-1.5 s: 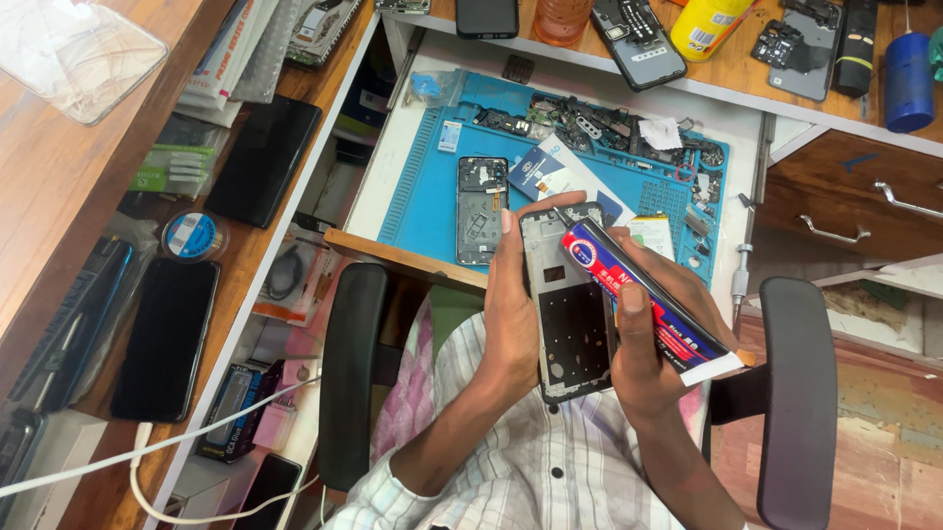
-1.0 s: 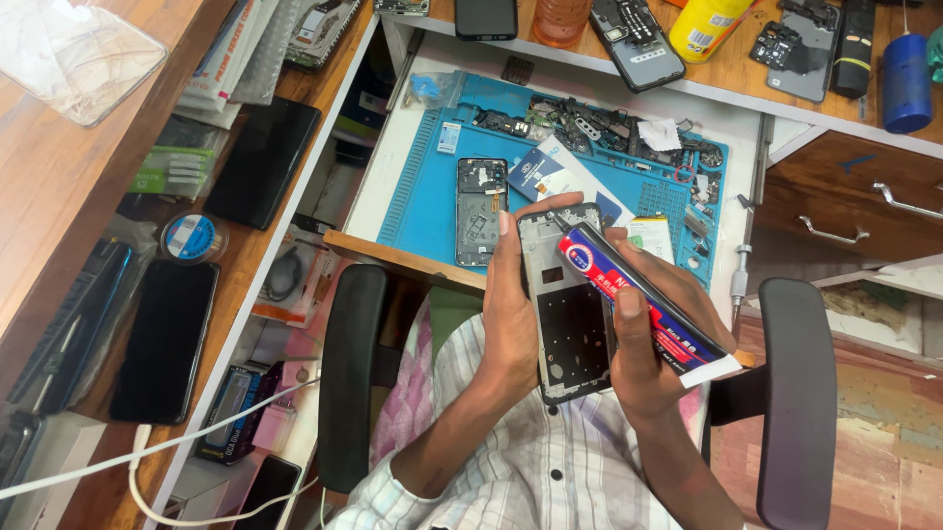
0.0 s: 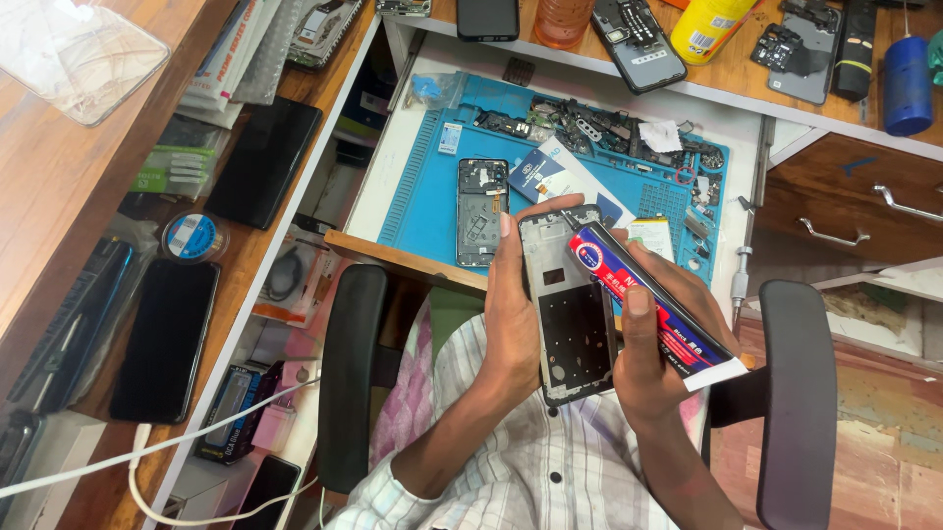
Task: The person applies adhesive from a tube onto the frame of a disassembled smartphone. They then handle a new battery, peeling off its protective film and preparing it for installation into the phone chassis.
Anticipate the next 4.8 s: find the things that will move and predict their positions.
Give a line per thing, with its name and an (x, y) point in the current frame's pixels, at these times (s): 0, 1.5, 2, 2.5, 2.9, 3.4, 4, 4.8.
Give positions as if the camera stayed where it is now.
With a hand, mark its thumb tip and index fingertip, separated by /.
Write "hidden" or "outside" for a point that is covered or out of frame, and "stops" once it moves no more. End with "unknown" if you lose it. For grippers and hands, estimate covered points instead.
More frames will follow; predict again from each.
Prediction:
red and blue adhesive tube: (654, 305) (659, 304) (659, 304) (662, 303) (666, 301) (669, 299) stops
right hand: (634, 288)/(643, 252) (640, 284)/(648, 253) (639, 285)/(649, 254) (644, 283)/(649, 256) (649, 281)/(656, 251) (653, 277)/(660, 247) stops

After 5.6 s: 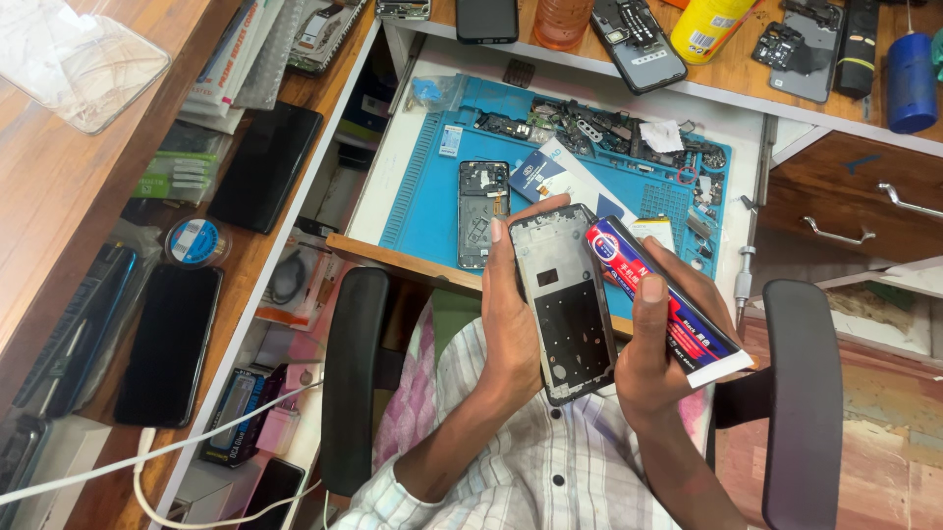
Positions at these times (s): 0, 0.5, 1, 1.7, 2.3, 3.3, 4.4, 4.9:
gray and black smartphone frame: (564, 305) (564, 303) (541, 280) (624, 306) (623, 318) (597, 272) (603, 281) (604, 280)
red and blue adhesive tube: (665, 300) (661, 305) (671, 276) (765, 243) (765, 235) (638, 352) (623, 348) (628, 345)
left hand: (489, 225)/(562, 202) (490, 223)/(563, 201) (440, 271)/(502, 196) (484, 261)/(590, 247) (538, 234)/(650, 243) (551, 223)/(629, 207) (557, 229)/(633, 227) (556, 229)/(632, 228)
right hand: (653, 279)/(657, 248) (646, 281)/(657, 250) (711, 283)/(663, 241) (820, 242)/(748, 220) (820, 232)/(747, 227) (614, 343)/(617, 299) (597, 332)/(602, 295) (603, 332)/(604, 291)

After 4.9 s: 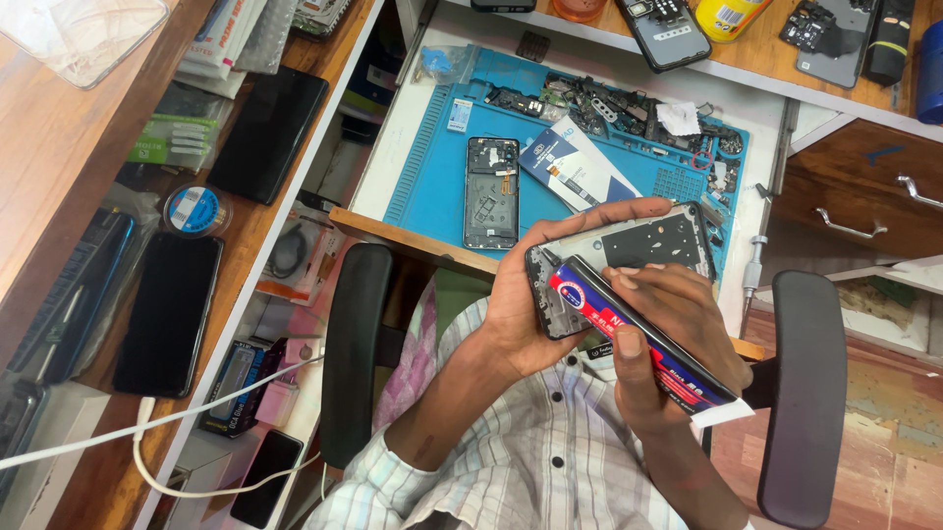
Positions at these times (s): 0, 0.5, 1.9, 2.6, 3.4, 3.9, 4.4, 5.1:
red and blue adhesive tube: (645, 337) (646, 340) (650, 336) (654, 332) (666, 329) (683, 332) (675, 328) (673, 327)
right hand: (620, 322)/(622, 281) (622, 326)/(625, 284) (624, 320)/(629, 282) (629, 316)/(634, 279) (643, 311)/(645, 271) (660, 311)/(657, 274) (655, 310)/(653, 270) (654, 307)/(649, 271)

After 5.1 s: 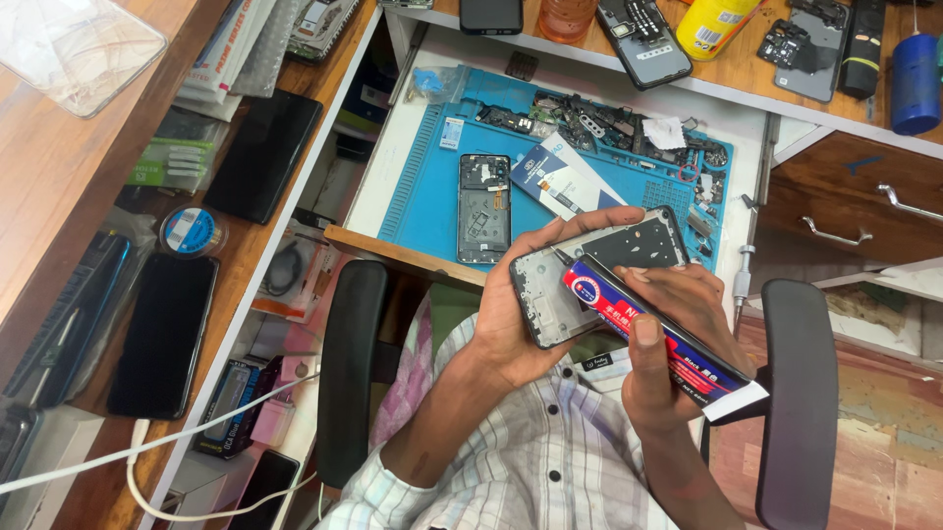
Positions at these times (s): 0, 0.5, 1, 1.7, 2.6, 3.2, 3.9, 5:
red and blue adhesive tube: (662, 334) (669, 328) (662, 331) (675, 329) (678, 327) (677, 327) (685, 326) (691, 323)
right hand: (642, 315)/(637, 280) (648, 308)/(644, 279) (643, 310)/(641, 280) (655, 309)/(653, 276) (659, 305)/(656, 275) (658, 307)/(654, 277) (665, 305)/(661, 272) (669, 302)/(666, 274)

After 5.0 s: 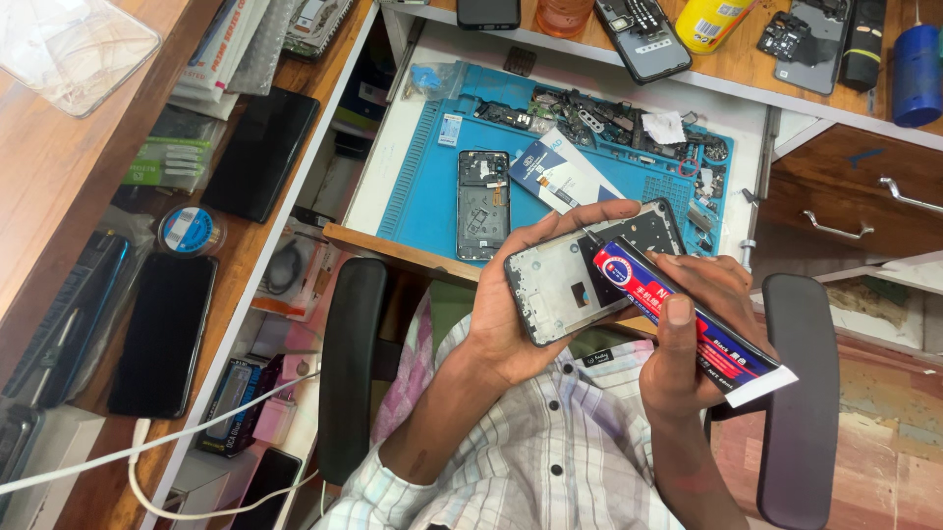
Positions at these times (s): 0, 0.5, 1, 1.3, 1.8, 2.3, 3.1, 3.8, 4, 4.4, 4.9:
red and blue adhesive tube: (691, 319) (694, 319) (700, 315) (701, 314) (703, 315) (705, 311) (704, 313) (705, 313) (704, 312) (709, 313) (712, 311)
right hand: (669, 298)/(666, 270) (674, 296)/(670, 268) (682, 293)/(676, 266) (683, 293)/(675, 267) (685, 291)/(678, 264) (687, 288)/(679, 262) (685, 291)/(677, 265) (689, 290)/(679, 264) stops

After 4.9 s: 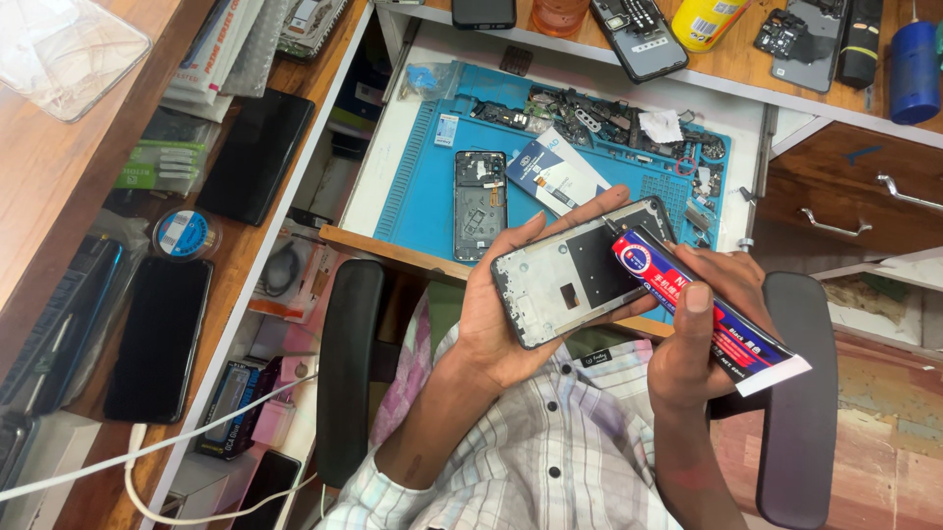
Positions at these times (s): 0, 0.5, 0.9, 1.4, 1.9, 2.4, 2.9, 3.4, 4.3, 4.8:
red and blue adhesive tube: (707, 309) (703, 308) (708, 306) (711, 303) (718, 301) (721, 300) (726, 295) (730, 296) (735, 289) (738, 291)
right hand: (690, 286)/(680, 261) (689, 287)/(679, 259) (693, 285)/(685, 257) (698, 280)/(687, 256) (703, 278)/(692, 254) (708, 276)/(695, 253) (714, 271)/(703, 251) (717, 272)/(705, 249) (719, 266)/(712, 245) (725, 265)/(717, 247)

